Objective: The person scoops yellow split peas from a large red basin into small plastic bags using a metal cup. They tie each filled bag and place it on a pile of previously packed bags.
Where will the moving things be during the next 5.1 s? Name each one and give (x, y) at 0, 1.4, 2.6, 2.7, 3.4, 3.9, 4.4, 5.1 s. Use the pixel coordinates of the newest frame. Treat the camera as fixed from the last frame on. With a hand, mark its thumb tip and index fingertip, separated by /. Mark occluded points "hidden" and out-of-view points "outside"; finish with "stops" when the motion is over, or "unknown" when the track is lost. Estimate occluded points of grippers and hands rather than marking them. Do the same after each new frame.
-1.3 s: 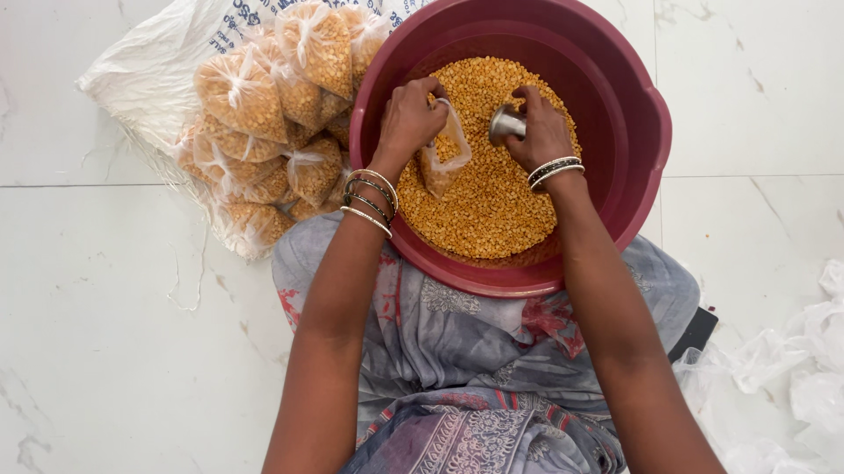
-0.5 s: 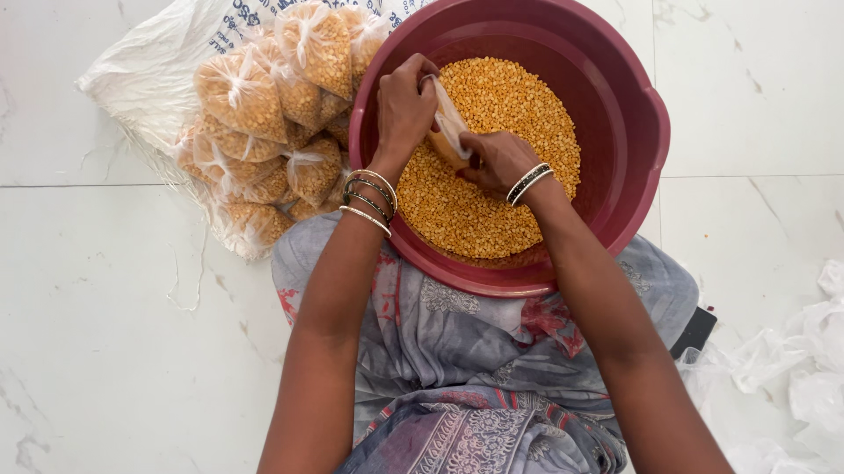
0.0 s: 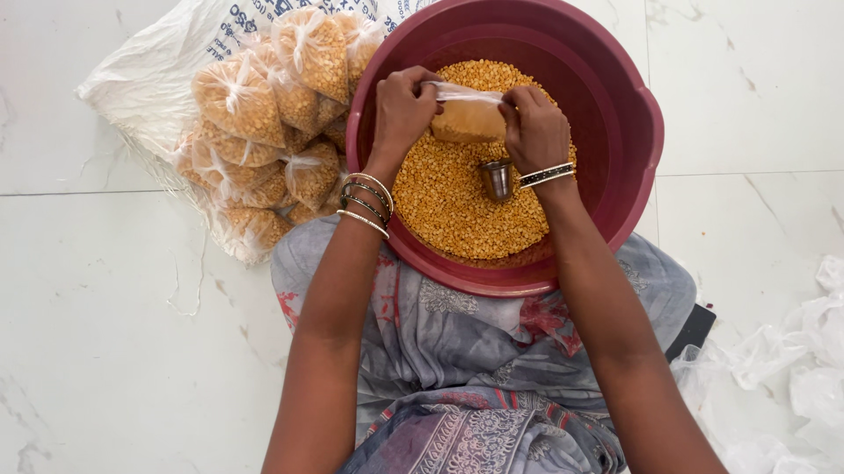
small clear plastic bag of split peas: (467, 115) (466, 139) (451, 176) (454, 173) (453, 152) (466, 160) (457, 161) (439, 154)
left hand: (432, 81)/(442, 77) (451, 105)/(444, 100) (465, 125)/(457, 144) (465, 124)/(458, 141) (472, 114)/(460, 118) (459, 146)/(451, 137) (445, 141)/(448, 138) (435, 123)/(447, 117)
right hand: (503, 102)/(509, 104) (493, 165)/(496, 158) (459, 139)/(462, 144) (466, 129)/(476, 133) (480, 112)/(479, 120) (473, 132)/(466, 127) (467, 143)/(471, 136) (455, 154)/(462, 129)

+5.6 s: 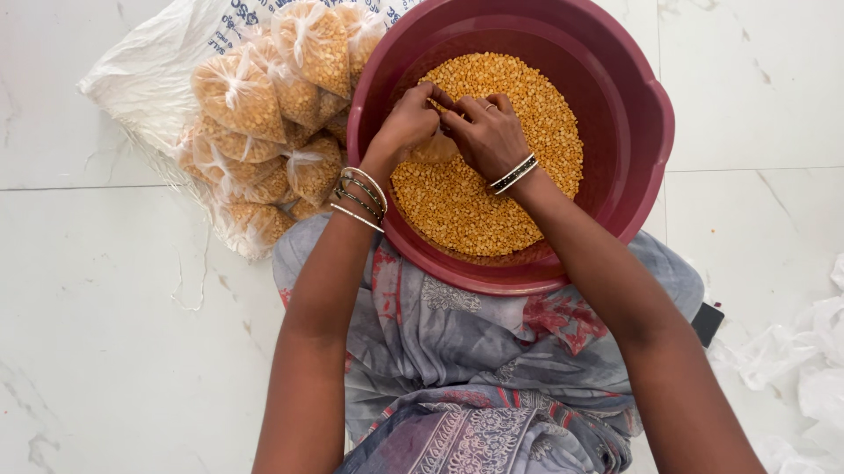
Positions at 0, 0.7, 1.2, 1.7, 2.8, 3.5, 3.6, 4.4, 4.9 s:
small clear plastic bag of split peas: (437, 145) (440, 148) (438, 151) (452, 144) (266, 57) stops
left hand: (433, 116)/(445, 105) (422, 120)/(427, 113) (435, 131)/(442, 121) (460, 142)/(452, 126) (391, 64)/(350, 21) (402, 107)/(406, 100) stops
right hand: (449, 126)/(448, 120) (470, 156)/(462, 155) (458, 163)/(456, 158) (472, 107)/(480, 103) (489, 103)/(494, 101) (703, 140)/(715, 128) (743, 197)/(768, 182) (741, 398)/(763, 416) (734, 422)/(753, 429)

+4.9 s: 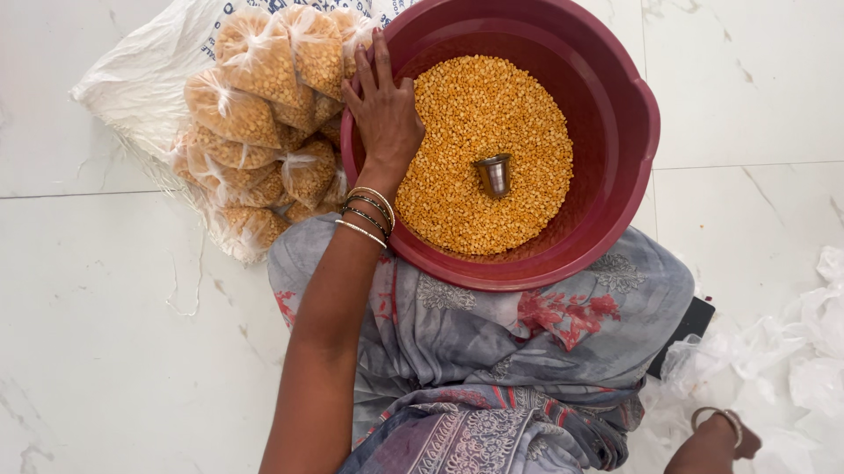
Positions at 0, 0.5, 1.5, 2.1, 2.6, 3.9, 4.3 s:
small clear plastic bag of split peas: hidden hidden (521, 113) (474, 96) (485, 94) (463, 62) (450, 63)
left hand: (401, 105)/(402, 103) (403, 105)/(404, 102) (478, 118)/(455, 102) (466, 110)/(445, 106) (451, 99)/(439, 97) (448, 92)/(437, 84) (445, 96)/(438, 83)
right hand: (728, 414)/(746, 421) (803, 327)/(827, 334) (569, 98)/(573, 79) (511, 72)/(505, 60) (529, 69)/(526, 60) (482, 95)/(493, 87) (468, 99)/(473, 96)

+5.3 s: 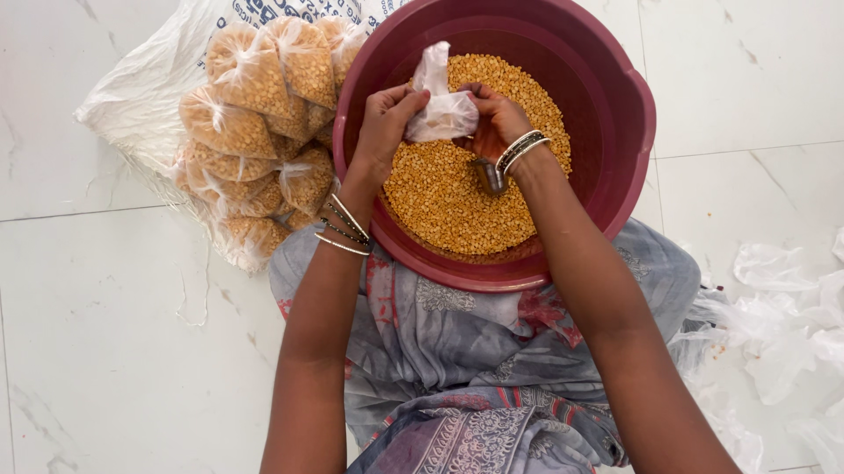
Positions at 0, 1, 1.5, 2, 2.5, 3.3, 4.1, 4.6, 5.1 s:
small metal cup: (491, 176) (470, 165) (469, 80) (475, 102) (464, 128) (452, 146) (462, 203) (469, 111) (471, 76)
small clear plastic bag of split peas: (439, 103) (434, 126) (429, 134) (425, 113) (434, 137) (430, 166) (426, 154) stops
left hand: (424, 91)/(427, 105) (423, 90)/(428, 99) (421, 101)/(421, 102) (404, 83)/(413, 92) (428, 92)/(434, 99) (426, 125)/(423, 126) (424, 110)/(418, 114) (424, 116)/(420, 123) (417, 111)/(416, 119)
right hand: (468, 94)/(461, 91) (465, 159)/(469, 155) (467, 105)/(471, 98) (469, 136)/(486, 73) (459, 157)/(456, 112) (455, 174)/(443, 124) (453, 198)/(461, 189) (467, 135)/(479, 123) (464, 105)/(488, 95)

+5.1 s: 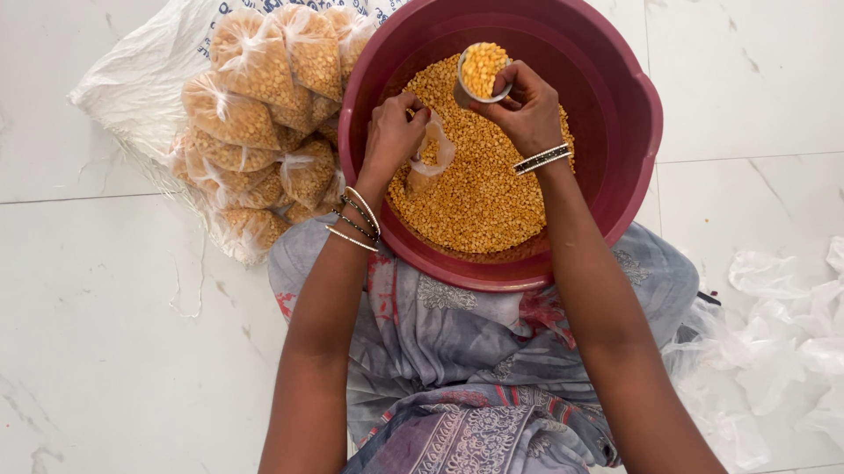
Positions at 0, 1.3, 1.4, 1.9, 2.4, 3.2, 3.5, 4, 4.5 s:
small metal cup: (481, 75) (456, 129) (470, 117) (479, 142) (482, 190) stops
small clear plastic bag of split peas: (429, 157) (428, 160) (429, 159) (434, 158) (448, 147) (468, 141) (471, 136) (451, 126) (426, 147)
left hand: (425, 109)/(423, 117) (421, 109)/(417, 109) (421, 110)/(417, 111) (441, 115)/(435, 116) (448, 137)/(453, 112) (438, 140)/(459, 110) (451, 150)/(449, 126) (436, 90)/(422, 108) (431, 96)/(428, 116)
right hand: (472, 104)/(496, 95) (457, 154)/(439, 113) (469, 142)/(462, 98) (480, 144)/(480, 101) (483, 109)/(484, 102) (501, 104)/(495, 105) (508, 97)/(496, 104) (481, 128)/(480, 110) (440, 168)/(441, 164)

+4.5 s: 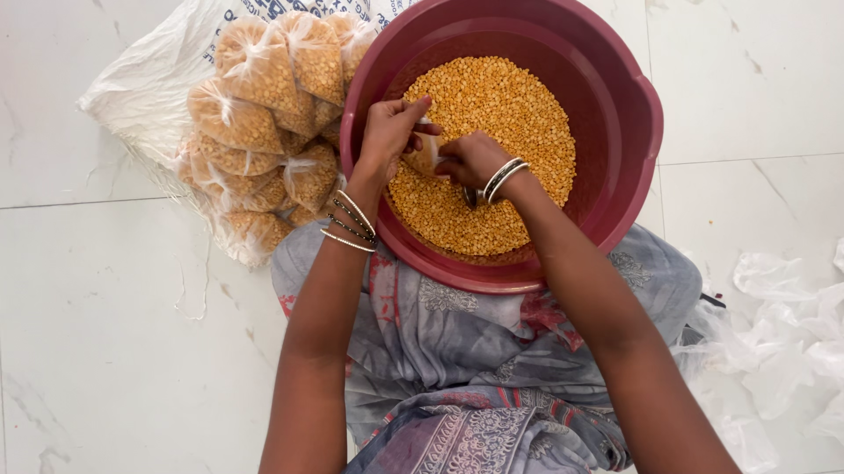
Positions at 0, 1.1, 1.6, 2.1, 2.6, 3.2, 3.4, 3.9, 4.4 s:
small clear plastic bag of split peas: (423, 149) (450, 149) (455, 161) (438, 157) (424, 157) (422, 163) (423, 163) (449, 152) (448, 114)
left hand: (428, 98)/(426, 118) (452, 116)/(442, 118) (449, 139)/(445, 132) (432, 134)/(424, 129) (422, 125)/(417, 126) (407, 137)/(409, 130) (410, 133)/(409, 128) (447, 142)/(444, 122) (445, 103)/(430, 103)
right hand: (438, 169)/(440, 165) (458, 103)/(456, 107) (454, 133)/(447, 131) (440, 153)/(439, 122) (435, 141)/(431, 134) (446, 170)/(444, 174) (447, 173)/(446, 177) (451, 123)/(458, 117) (480, 84)/(488, 84)

